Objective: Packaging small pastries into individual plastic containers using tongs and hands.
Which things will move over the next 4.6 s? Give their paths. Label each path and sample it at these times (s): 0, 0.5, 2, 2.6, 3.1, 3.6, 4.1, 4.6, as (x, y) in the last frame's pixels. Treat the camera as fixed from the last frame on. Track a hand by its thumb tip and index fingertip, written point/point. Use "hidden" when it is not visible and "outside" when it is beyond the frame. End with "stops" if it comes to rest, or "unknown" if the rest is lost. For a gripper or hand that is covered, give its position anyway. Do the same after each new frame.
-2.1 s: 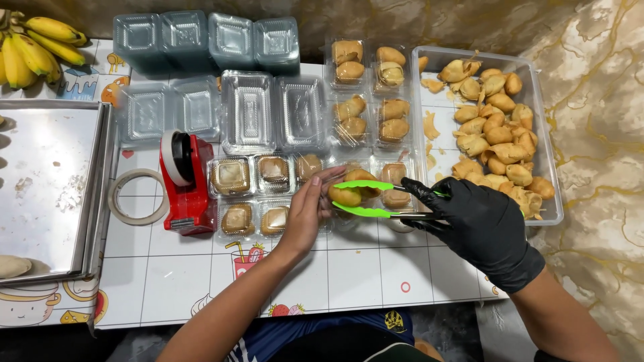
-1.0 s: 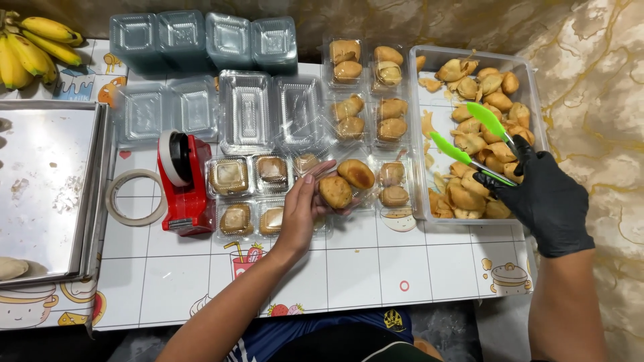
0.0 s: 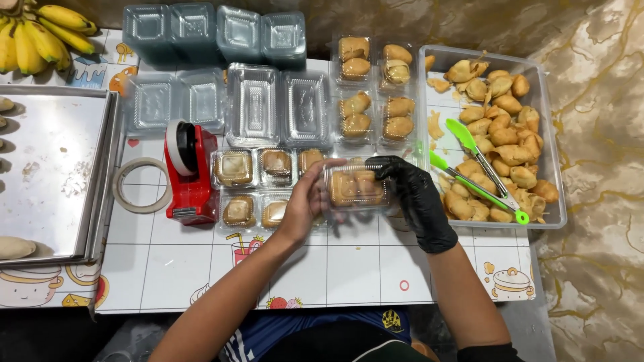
clear plastic container with two pastries: (356, 186) (361, 191) (360, 201) (360, 200) (360, 200) (361, 199) (370, 193) (370, 192)
piece of clear tape: hidden hidden hidden hidden (170, 228) (169, 220) (349, 185) (349, 181)
left hand: (313, 170)/(345, 165) (341, 182)/(341, 165) (198, 213)/(204, 209) (170, 211)/(174, 211) (179, 232)/(175, 231) (162, 223)/(157, 218) (344, 205)/(351, 166) (340, 202)/(345, 162)
right hand: (416, 164)/(378, 170) (363, 203)/(374, 156) (354, 210)/(365, 173) (354, 207)/(367, 171) (353, 207)/(368, 171) (357, 208)/(370, 169) (362, 203)/(381, 163) (363, 202)/(381, 163)

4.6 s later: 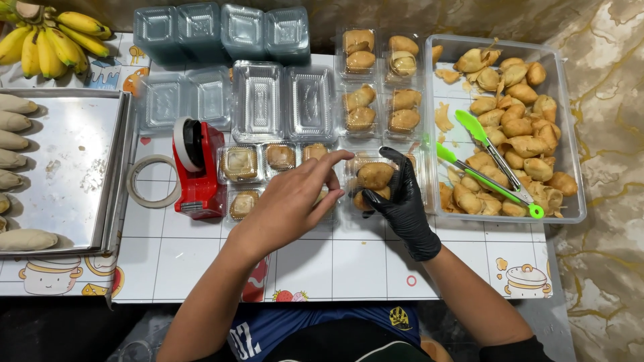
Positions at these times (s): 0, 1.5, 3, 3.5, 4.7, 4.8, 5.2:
piece of clear tape: (347, 173) (346, 182) (353, 186) (351, 186) (355, 188) (355, 187) (342, 175)
left hand: (339, 194)/(343, 154) (344, 184)/(344, 181) (343, 187)/(352, 185) (343, 187)/(347, 186) (351, 191)/(353, 189) (351, 190)/(349, 192) (342, 178)/(342, 185)

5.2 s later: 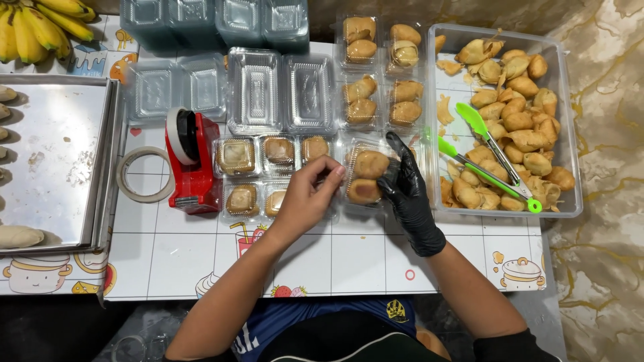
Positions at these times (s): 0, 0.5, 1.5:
clear plastic container with two pastries: (367, 176) (360, 174) (415, 166)
left hand: (345, 173)/(344, 180) (336, 169)/(339, 177) (393, 170)/(385, 173)
right hand: (374, 182)/(389, 141) (380, 191)/(381, 164) (405, 235)/(421, 205)

